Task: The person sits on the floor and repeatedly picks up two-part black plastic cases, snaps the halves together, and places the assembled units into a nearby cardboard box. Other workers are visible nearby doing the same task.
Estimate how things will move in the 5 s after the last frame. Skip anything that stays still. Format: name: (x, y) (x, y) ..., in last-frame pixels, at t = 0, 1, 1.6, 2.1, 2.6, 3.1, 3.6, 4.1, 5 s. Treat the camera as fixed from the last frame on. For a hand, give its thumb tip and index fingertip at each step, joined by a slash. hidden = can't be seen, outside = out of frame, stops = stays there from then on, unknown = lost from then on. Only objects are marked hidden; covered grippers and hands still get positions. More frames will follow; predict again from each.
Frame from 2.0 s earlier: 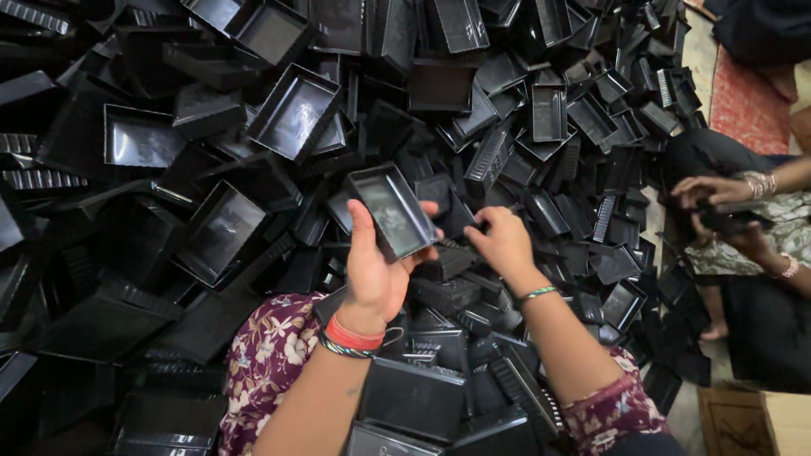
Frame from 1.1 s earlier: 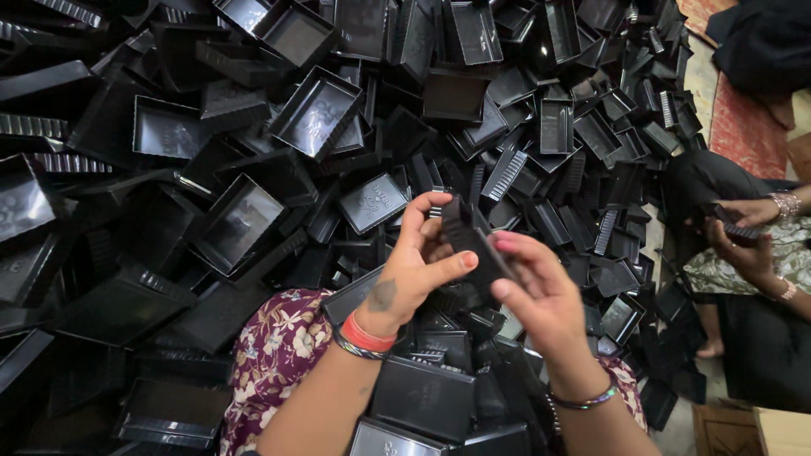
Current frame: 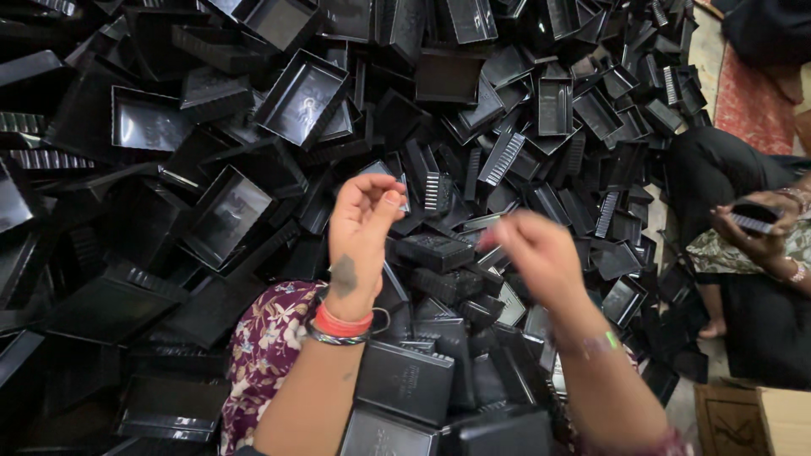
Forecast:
black plastic case half: hidden (398, 221) (454, 239) (457, 253) (476, 338) hidden hidden hidden hidden
black plastic case half: hidden (505, 203) (484, 261) (474, 258) (486, 340) hidden hidden hidden hidden
black plastic case half: hidden hidden hidden hidden hidden (498, 265) (400, 233) (422, 239) (452, 244)
black plastic case half: hidden hidden (526, 191) (526, 191) (526, 191) (526, 191) (525, 196) (450, 263) (477, 250)
left hand: (398, 198)/(394, 183) (382, 186)/(385, 162) (461, 255)/(460, 197) (461, 281)/(457, 200) (464, 334)/(458, 292) (481, 320)/(483, 228) (380, 210)/(420, 181) (430, 249)/(419, 184) (445, 266)/(437, 186)
right hand: (496, 235)/(491, 238) (514, 186)/(526, 182) (503, 286)/(498, 239) (489, 288)/(487, 248) (547, 262)/(522, 249) (540, 266)/(529, 248) (526, 198)/(557, 188) (446, 308)/(466, 237) (504, 271)/(501, 230)

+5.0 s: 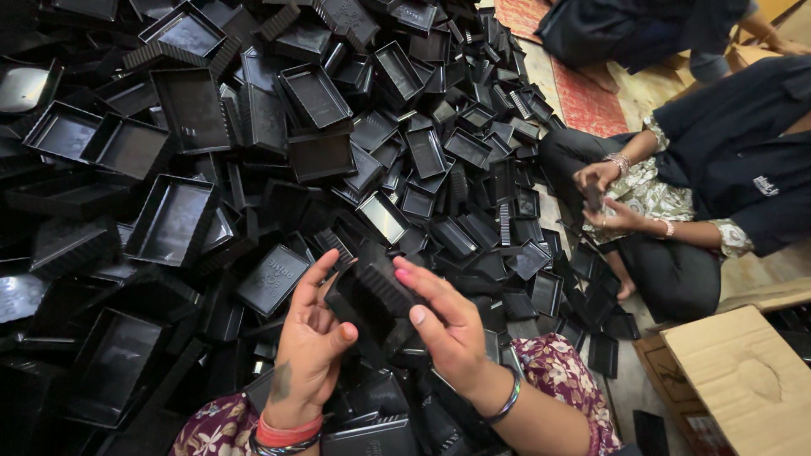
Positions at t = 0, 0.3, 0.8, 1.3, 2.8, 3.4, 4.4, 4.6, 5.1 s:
black plastic case half: (361, 304) (358, 306) (371, 306) (378, 357) hidden hidden hidden hidden hidden
black plastic case half: (387, 301) (368, 306) (379, 303) (386, 354) hidden hidden hidden hidden hidden
black plastic case half: hidden hidden hidden hidden (303, 296) (307, 283) (362, 297) (357, 298) (366, 292)
black plastic case half: hidden hidden hidden hidden (365, 261) (371, 263) (372, 293) (366, 294) (373, 289)
left hand: (357, 329)/(336, 254) (356, 318)/(328, 254) (374, 309)/(356, 256) (381, 338)/(365, 324) (290, 284)/(276, 254) (317, 292)/(289, 248) (358, 289)/(327, 250) (346, 287)/(316, 250) (351, 291)/(315, 249)
right hand: (415, 313)/(401, 276) (390, 335)/(378, 290) (391, 351)/(381, 284) (425, 321)/(404, 278) (387, 269)/(375, 246) (382, 278)/(379, 245) (392, 311)/(384, 263) (377, 353)/(376, 271) (397, 308)/(385, 263)

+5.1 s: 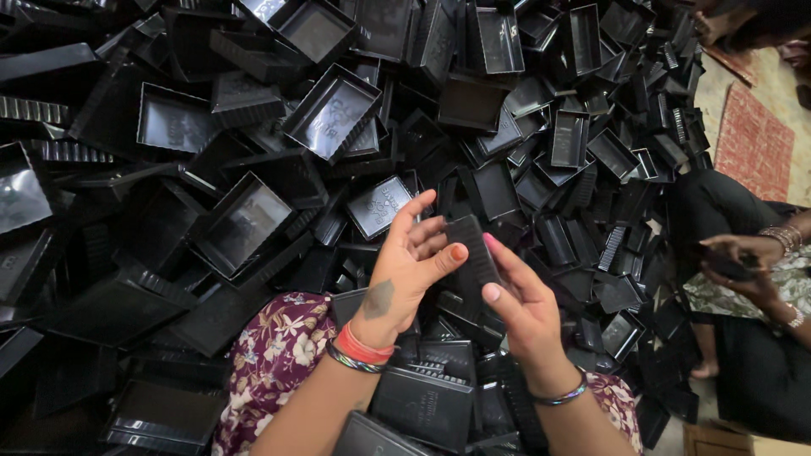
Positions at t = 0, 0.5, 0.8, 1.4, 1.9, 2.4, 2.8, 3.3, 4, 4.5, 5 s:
black plastic case half: (471, 260) (461, 293) (451, 301) stops
black plastic case half: (478, 260) (466, 293) (451, 301) stops
black plastic case half: hidden hidden hidden (396, 230) (419, 234) (427, 228) (445, 247) (458, 259) (422, 403) stops
black plastic case half: hidden hidden hidden hidden (475, 223) (491, 239) (464, 259) (460, 261) (422, 403) stops
black plastic case half: hidden hidden hidden hidden hidden hidden hidden hidden (551, 237) (427, 247) (424, 234)
black plastic case half: hidden hidden hidden hidden hidden hidden hidden hidden (523, 213) (516, 202) (512, 195)
left hand: (459, 253)/(430, 196) (468, 287)/(445, 261) (460, 305)/(486, 261) (402, 218)/(377, 176) (396, 209)/(416, 178) (433, 236)/(422, 175) (458, 269)/(444, 193) (462, 272)/(428, 236) (441, 317)/(480, 249) (431, 260)/(417, 185) (397, 219)/(401, 181)
right hand: (491, 288)/(491, 238) (506, 336)/(476, 300) (472, 209)/(475, 218) (463, 203)/(470, 195) (503, 235)/(504, 192) (499, 265)/(498, 212) (473, 295)/(477, 227) (477, 286)/(492, 238) (539, 243)/(557, 235) (513, 221)/(498, 222) (527, 205)/(539, 193)

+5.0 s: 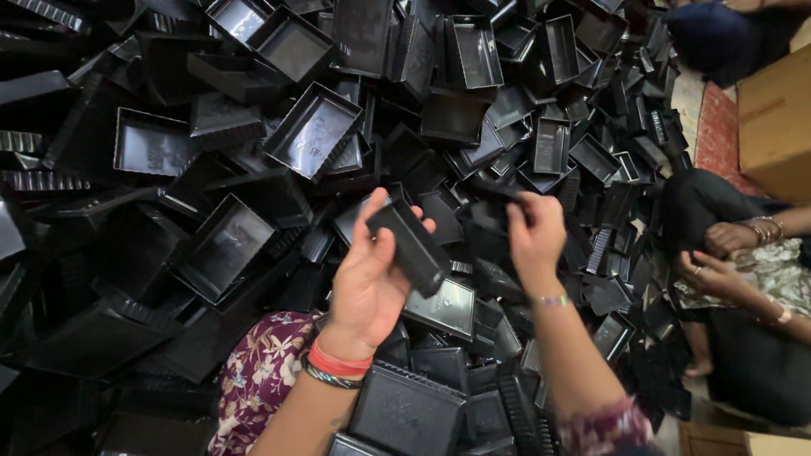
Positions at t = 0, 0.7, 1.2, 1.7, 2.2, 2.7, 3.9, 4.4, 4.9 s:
black plastic case half: (409, 247) (437, 263) (457, 286) (448, 426) hidden hidden hidden hidden hidden
black plastic case half: (497, 203) (481, 283) (463, 289) (448, 426) hidden hidden hidden hidden hidden
black plastic case half: hidden hidden hidden (484, 244) (445, 272) (387, 255) (461, 263) (451, 252) (426, 274)
black plastic case half: hidden hidden hidden hidden hidden (525, 245) (482, 258) (459, 254) (426, 274)
left hand: (383, 232)/(386, 194) (453, 292)/(441, 212) (462, 304)/(436, 246) (477, 340)/(486, 287) (466, 313)/(436, 219) (357, 230)/(387, 200) (445, 259)/(445, 209) (455, 259)/(432, 215) (370, 208)/(378, 225)
right hand: (512, 211)/(524, 199) (503, 315)/(494, 266) (455, 323)/(462, 274) (499, 240)/(504, 224) (470, 260)/(467, 240) (520, 267)/(536, 248) (484, 264)/(485, 223) (452, 294)/(461, 229) (464, 295)/(452, 240)

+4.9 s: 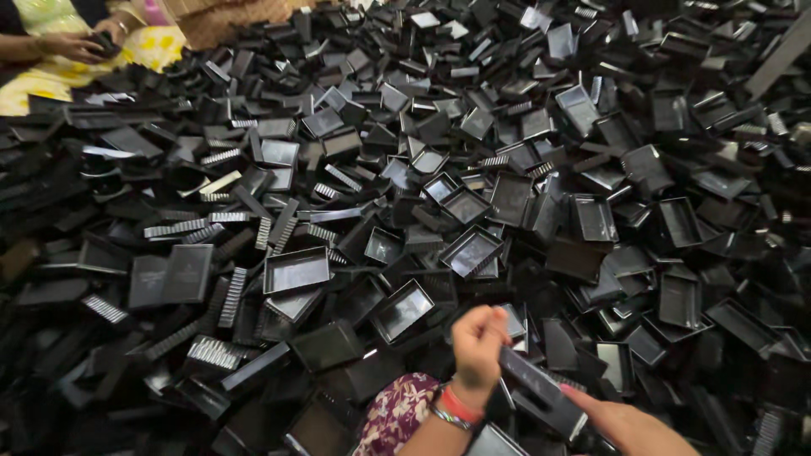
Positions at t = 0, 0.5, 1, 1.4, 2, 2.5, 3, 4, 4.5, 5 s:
black plastic case half: (541, 390) (433, 399) outside outside outside outside outside hidden hidden hidden
black plastic case half: (541, 390) (433, 399) outside outside outside outside outside hidden hidden hidden
stack of black plastic cases: hidden hidden hidden hidden (327, 431) (393, 450) (399, 438) outside outside outside
left hand: (501, 314)/(505, 330) (385, 315)/(403, 346) outside outside outside/(325, 406) outside/(399, 390) outside/(396, 405) outside/(484, 437) outside/(466, 443) outside/(426, 404)
right hand: (582, 437)/(572, 377) outside outside outside outside outside outside outside outside outside

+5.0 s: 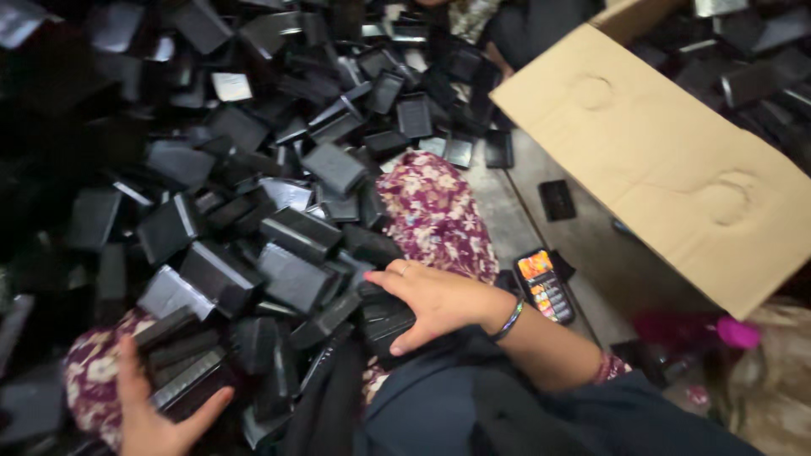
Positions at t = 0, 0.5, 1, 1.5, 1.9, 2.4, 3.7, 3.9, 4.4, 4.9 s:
stack of black plastic cases: (184, 367) (170, 355) (251, 326) (345, 292) (419, 262) hidden hidden hidden hidden hidden
stack of black plastic cases: (387, 319) (413, 283) outside hidden hidden hidden hidden hidden hidden hidden
bunch of black plastic cases: hidden hidden hidden hidden hidden (334, 298) (339, 303) (349, 311) (381, 291) outside
bunch of black plastic cases: hidden hidden hidden hidden hidden hidden (379, 249) (378, 256) (435, 265) outside
left hand: (228, 399)/(128, 334) (238, 362)/(108, 329) (276, 316)/(171, 261) (350, 314)/(272, 228) (397, 367)/(320, 267) (351, 320)/(324, 271) (351, 332)/(324, 261) (358, 329)/(339, 253) (371, 326)/(384, 239) outside
right hand: (403, 351)/(371, 273) (439, 329)/(448, 249) (691, 105)/outside (383, 367)/(390, 239) (428, 325)/(475, 210) (681, 102)/(761, 54) (379, 251)/(372, 228) (381, 267)/(371, 227) (427, 301)/(469, 221) outside

